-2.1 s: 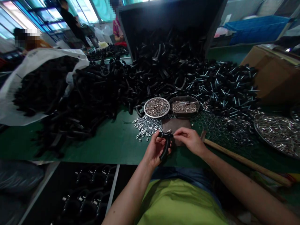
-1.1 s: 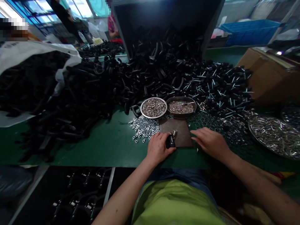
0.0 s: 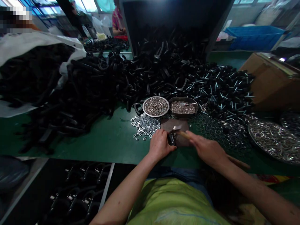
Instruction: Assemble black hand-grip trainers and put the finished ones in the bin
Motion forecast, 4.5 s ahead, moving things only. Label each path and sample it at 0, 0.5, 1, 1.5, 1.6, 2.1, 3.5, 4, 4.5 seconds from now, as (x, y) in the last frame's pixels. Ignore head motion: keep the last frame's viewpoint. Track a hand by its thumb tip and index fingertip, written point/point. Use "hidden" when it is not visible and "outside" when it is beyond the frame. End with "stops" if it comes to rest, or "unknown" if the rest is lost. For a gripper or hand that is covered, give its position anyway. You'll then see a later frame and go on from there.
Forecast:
wooden-handled hammer: (206, 147) (228, 155) (228, 150) stops
black grip handle with spring and screw: (172, 139) (172, 135) (182, 149) (183, 151) (182, 150) (186, 163) (176, 161) (177, 154) (177, 147)
black hooked grip handle: hidden hidden hidden (98, 114) (108, 132) (160, 172) (165, 154) (167, 148) (165, 143)
left hand: (175, 147)/(169, 136) (181, 141)/(170, 133) (117, 116)/(115, 112) (91, 108)/(89, 107) (92, 113)/(95, 113) (170, 162)/(167, 157) (179, 165)/(170, 139) (181, 157)/(173, 135) (152, 108)/(151, 107)
right hand: (195, 140)/(189, 131) (200, 143)/(199, 131) (179, 138)/(179, 137) (180, 137)/(179, 137) (180, 137)/(179, 137) (185, 145)/(182, 149) (172, 151)/(172, 155) (173, 143)/(174, 145) (162, 109)/(164, 110)

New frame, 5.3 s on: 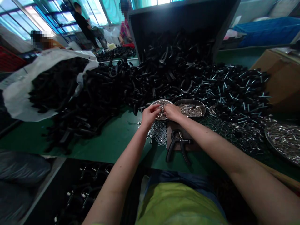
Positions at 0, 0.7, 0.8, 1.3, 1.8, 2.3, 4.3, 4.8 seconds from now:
wooden-handled hammer: (262, 167) (262, 167) (262, 167) (262, 167) (247, 158) (226, 160) (206, 149) (206, 149)
black grip handle with spring and screw: (184, 151) (184, 151) (185, 152) (184, 151) (185, 151) (184, 151) (173, 144) (173, 144)
black hooked grip handle: (171, 147) (172, 143) (172, 143) (173, 141) (173, 140) (173, 139) (188, 149) (188, 149)
left hand: (161, 110)/(160, 105) (178, 140)/(178, 140) (178, 139)/(178, 139) (178, 139)/(178, 140) (174, 147)/(180, 138) (174, 148)/(174, 137) (185, 111)/(184, 109) (186, 111)/(187, 108)
right hand: (164, 113)/(165, 111) (180, 122)/(178, 124) (180, 126)/(180, 128) (178, 130)/(178, 132) (222, 148)/(226, 147) (202, 150)/(195, 142) (197, 114)/(195, 113) (185, 130)/(184, 130)

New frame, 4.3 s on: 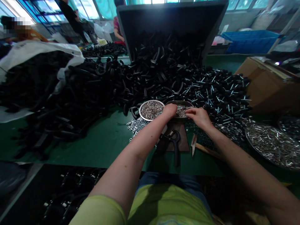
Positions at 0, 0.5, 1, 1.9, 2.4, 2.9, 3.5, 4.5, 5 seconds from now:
wooden-handled hammer: (213, 153) (213, 153) (213, 153) (213, 153) (213, 153) (213, 153) (213, 153) (209, 135) (205, 146)
black grip handle with spring and screw: (162, 143) (162, 143) (162, 143) (162, 149) (161, 149) (161, 150) (161, 150) (164, 138) (164, 138)
left hand: (175, 112)/(175, 109) (176, 111)/(178, 109) (175, 114)/(170, 115) (175, 141)/(171, 139) (175, 142)/(171, 139) (175, 142)/(170, 139) (175, 142)/(171, 139) (164, 148)/(171, 138) (164, 148)/(170, 139)
right hand: (186, 115)/(184, 113) (175, 131)/(174, 131) (173, 131)/(173, 131) (172, 131)/(172, 131) (172, 131)/(173, 131) (172, 130)/(174, 130) (172, 131)/(173, 131) (204, 138)/(199, 125) (194, 141)/(189, 131)

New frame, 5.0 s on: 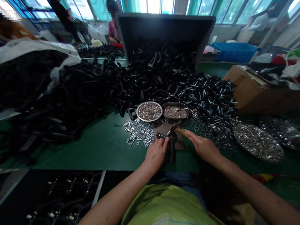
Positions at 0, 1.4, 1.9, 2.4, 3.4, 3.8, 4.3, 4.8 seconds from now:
wooden-handled hammer: (199, 143) (222, 160) stops
black grip handle with spring and screw: (162, 137) (88, 147) (91, 151) stops
black hooked grip handle: (172, 148) (99, 150) hidden hidden (101, 151) stops
black curved grip handle: hidden hidden hidden (128, 96) (130, 144) (133, 145) (155, 148) (162, 147)
small metal spring: hidden hidden hidden hidden hidden (210, 121) (205, 119) (177, 145)
left hand: (161, 147)/(167, 138) (100, 139)/(95, 141) (145, 96)/(147, 97) (133, 98)/(133, 97) (129, 146)/(129, 144) (144, 144)/(141, 141) (166, 145)/(163, 143) (174, 147)/(171, 143)
right hand: (190, 139)/(184, 131) (208, 157)/(206, 150) (207, 157)/(204, 149) (214, 125)/(215, 128) (209, 123)/(209, 119) (209, 120)/(209, 121) (206, 119)/(206, 116) (175, 148)/(176, 144)

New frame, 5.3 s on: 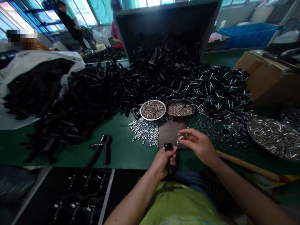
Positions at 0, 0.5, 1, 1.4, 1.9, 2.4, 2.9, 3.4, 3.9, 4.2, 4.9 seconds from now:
black curved grip handle: (169, 156) (176, 155) (171, 161) (171, 154) (174, 156) (169, 154) (168, 153) (169, 152) (165, 147) (163, 143) (170, 143)
small metal spring: (181, 139) (179, 142) (172, 143) (171, 137) (178, 142) (168, 137) (164, 136) (165, 136) (163, 133) (162, 132) (173, 135)
adjustment screw with black knob: hidden hidden hidden hidden hidden (212, 115) (186, 135) (173, 144) (169, 144) (170, 141) hidden
left hand: (178, 148)/(176, 149) (189, 157)/(183, 153) (178, 151)/(179, 154) (167, 136)/(179, 148) (176, 144)/(179, 154) (167, 137)/(174, 146) (166, 139)/(168, 144) (167, 140)/(169, 145) unknown
right hand: (181, 141)/(178, 133) (179, 145)/(175, 140) (189, 128)/(188, 130) (180, 145)/(176, 138) (187, 141)/(182, 137) (217, 120)/(211, 117) (192, 136)/(189, 133) (176, 147)/(172, 146) (173, 142)/(169, 139) (172, 137)/(169, 139) (154, 112)/(153, 114)

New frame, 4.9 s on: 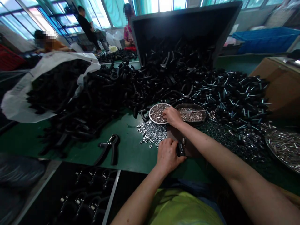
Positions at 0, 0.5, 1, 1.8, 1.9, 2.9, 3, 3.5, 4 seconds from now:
wooden-handled hammer: (281, 191) (281, 191) (281, 191) (281, 191) (281, 191) (281, 191) (281, 191) (281, 191) (254, 175)
small metal spring: (183, 141) (183, 141) (185, 142) (188, 144) (188, 144) (174, 134) (176, 135) (183, 134) (189, 142)
left hand: (185, 157)/(180, 145) (185, 157)/(181, 144) (184, 157)/(180, 145) (184, 158)/(180, 144) (184, 158)/(181, 142) (167, 136)/(173, 141) (168, 137)/(175, 141) (178, 139)/(181, 140) (186, 156)/(182, 142)
right hand: (164, 116)/(163, 117) (179, 135)/(179, 136) (179, 142)/(180, 144) (203, 127)/(201, 128) (199, 120)/(198, 120) (189, 132)/(188, 131) (187, 140)/(186, 138) (185, 141)/(184, 139) (209, 152)/(208, 149)

